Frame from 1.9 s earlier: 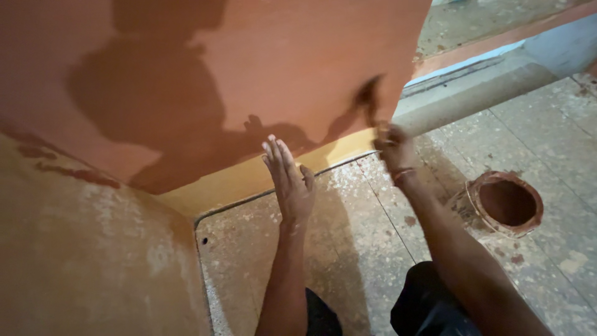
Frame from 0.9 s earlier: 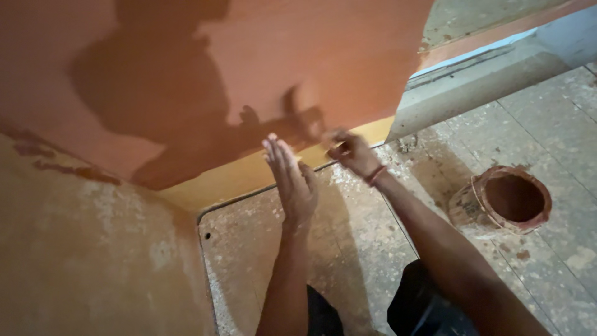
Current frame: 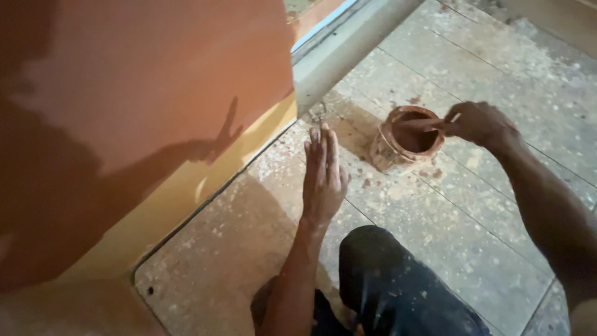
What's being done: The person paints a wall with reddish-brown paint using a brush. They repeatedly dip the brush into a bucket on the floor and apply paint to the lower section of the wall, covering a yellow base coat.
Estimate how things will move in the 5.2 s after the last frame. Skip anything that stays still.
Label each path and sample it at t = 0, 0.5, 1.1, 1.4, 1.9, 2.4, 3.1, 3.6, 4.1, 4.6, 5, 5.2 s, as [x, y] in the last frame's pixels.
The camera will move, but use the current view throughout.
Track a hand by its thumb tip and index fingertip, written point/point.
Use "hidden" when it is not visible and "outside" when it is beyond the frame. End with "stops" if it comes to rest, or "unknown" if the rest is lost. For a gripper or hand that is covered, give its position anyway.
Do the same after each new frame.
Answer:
paint-covered flat paintbrush: [427, 124] [440, 145] [471, 156] [482, 153] [267, 170] [307, 128] [261, 145] [256, 167] [297, 133] [246, 180] [311, 128] [307, 122]
left hand: [340, 164]/[329, 131] [362, 170]/[355, 139] [332, 162]/[315, 133] [262, 161]/[231, 138] [202, 181]/[162, 161] [198, 178]/[154, 159] [193, 186]/[147, 162] [201, 182]/[159, 156] [202, 183]/[156, 164] [203, 186]/[161, 162] [207, 183]/[166, 158] [211, 185]/[170, 159]
right hand: [438, 130]/[450, 125] [451, 151]/[444, 149] [491, 160]/[489, 158] [498, 169]/[498, 162] [289, 182]/[282, 170] [311, 139]/[313, 139] [278, 160]/[274, 152] [269, 184]/[265, 176] [301, 144]/[303, 142] [261, 194]/[254, 187] [310, 138]/[312, 137] [308, 135]/[311, 132]

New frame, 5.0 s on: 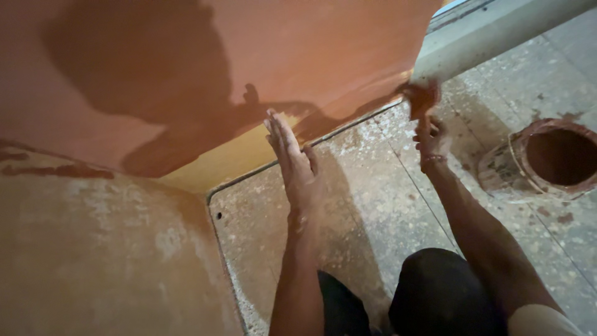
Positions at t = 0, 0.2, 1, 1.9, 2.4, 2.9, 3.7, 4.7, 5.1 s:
paint-covered flat paintbrush: [423, 108] [421, 101] [434, 103] [402, 99] [327, 130] [589, 161] outside [564, 140] [291, 167]
left hand: [303, 146]/[273, 112] [307, 149]/[276, 114] [303, 153]/[271, 115] [309, 147]/[280, 114] [306, 150]/[281, 117] [428, 210]/[413, 179] [397, 222]/[393, 182] [203, 230]/[153, 218] [178, 209]/[125, 196]
right hand: [417, 120]/[419, 119] [417, 116]/[421, 113] [422, 127]/[435, 115] [408, 121]/[410, 111] [350, 158]/[345, 144] outside outside [556, 200]/[558, 185] [329, 185]/[318, 173]

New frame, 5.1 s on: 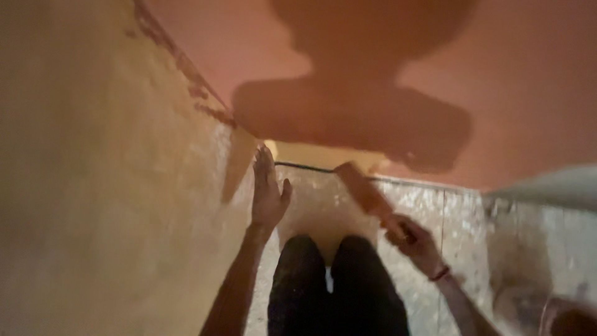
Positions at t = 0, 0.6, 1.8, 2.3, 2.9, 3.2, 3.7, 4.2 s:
paint-covered flat paintbrush: [373, 202] [353, 175] [280, 183] [283, 188] [286, 181] [352, 205] [304, 190] [363, 190]
left hand: [287, 183]/[266, 154] [287, 163]/[270, 137] [263, 189]/[241, 157] [266, 186]/[248, 154] [270, 185]/[248, 153] [273, 187]/[252, 155] [276, 192]/[260, 157] [286, 195]/[273, 159]
right hand: [397, 234]/[391, 219] [379, 185]/[371, 180] [291, 210]/[294, 194] [297, 209]/[298, 196] [299, 207]/[301, 194] [340, 226]/[349, 218] [312, 213]/[314, 205] [354, 210]/[358, 207]

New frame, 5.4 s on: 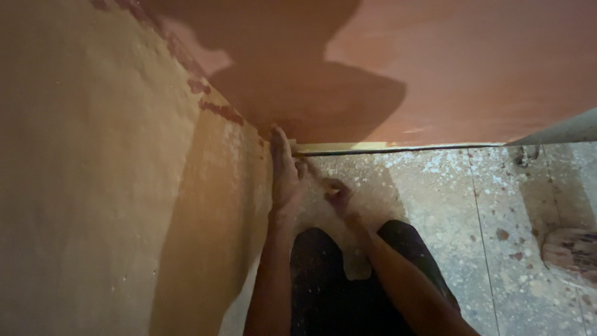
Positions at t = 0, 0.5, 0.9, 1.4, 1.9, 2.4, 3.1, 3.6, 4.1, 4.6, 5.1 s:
paint-covered flat paintbrush: [315, 174] [378, 155] [296, 167] [302, 162] [302, 166] [447, 171] [414, 167] [320, 152] [336, 145] [447, 135] [331, 147]
left hand: [302, 165]/[277, 130] [295, 163]/[272, 126] [286, 160]/[261, 128] [281, 168]/[256, 131] [294, 160]/[269, 131] [306, 159]/[287, 123] [295, 140]/[268, 99] [278, 134]/[249, 92] [276, 132]/[244, 83] [264, 112]/[220, 50] [261, 98]/[222, 30]
right hand: [327, 193]/[330, 180] [361, 176]/[368, 174] [307, 191]/[308, 177] [314, 183]/[313, 170] [311, 193]/[314, 181] [429, 181]/[438, 180] [392, 181]/[409, 178] [325, 177]/[327, 167] [324, 179]/[337, 166] [421, 168]/[450, 156] [349, 183]/[351, 154]

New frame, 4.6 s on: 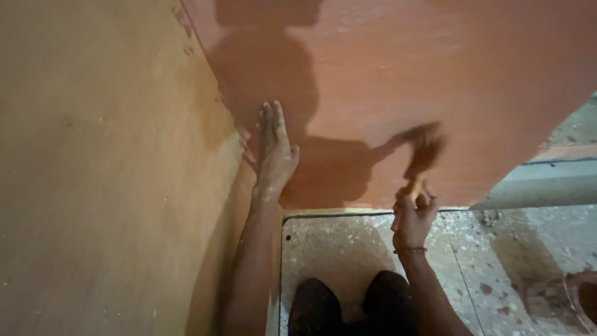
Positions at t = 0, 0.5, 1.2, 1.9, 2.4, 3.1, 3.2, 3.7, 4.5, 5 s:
paint-covered flat paintbrush: [419, 168] [341, 171] [336, 173] [321, 186] [389, 179] [454, 151] [487, 160] [371, 157] [384, 172] [392, 175]
left hand: [292, 147]/[273, 104] [295, 135]/[281, 91] [298, 126]/[288, 77] [296, 135]/[278, 86] [294, 141]/[272, 95] [307, 135]/[293, 90] [304, 136]/[295, 91] [313, 128]/[306, 77] [329, 138]/[328, 90] [321, 141]/[322, 97]
right hand: [404, 191]/[423, 183] [354, 197]/[355, 176] [350, 189]/[350, 164] [332, 215]/[333, 196] [374, 206]/[386, 195] [448, 179]/[460, 164] [468, 179]/[489, 168] [379, 189]/[378, 167] [389, 198]/[389, 192] [388, 204]/[401, 199]

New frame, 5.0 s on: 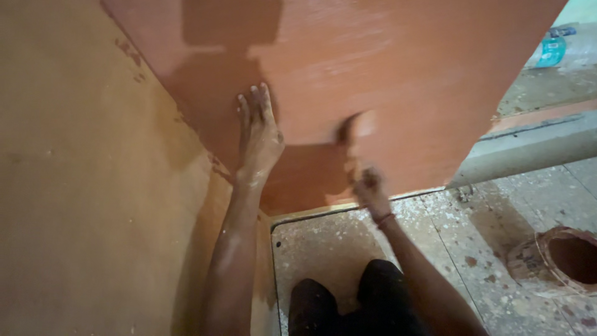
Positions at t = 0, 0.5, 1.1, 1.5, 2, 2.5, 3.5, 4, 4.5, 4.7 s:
paint-covered flat paintbrush: [353, 151] [378, 154] [284, 195] [290, 194] [334, 176] [586, 252] [595, 274] outside outside outside
left hand: [271, 129]/[261, 84] [262, 133]/[241, 91] [254, 134]/[227, 96] [258, 139]/[232, 97] [265, 140]/[240, 99] [411, 196]/[422, 158] [436, 261]/[445, 224] [425, 263]/[433, 228] [384, 223]/[384, 190] [360, 188]/[361, 154]
right hand: [353, 180]/[365, 173] [365, 177]/[376, 168] [292, 207]/[294, 199] [303, 214]/[303, 199] [342, 192]/[342, 181] [586, 274]/outside [587, 273]/[596, 281] outside outside outside

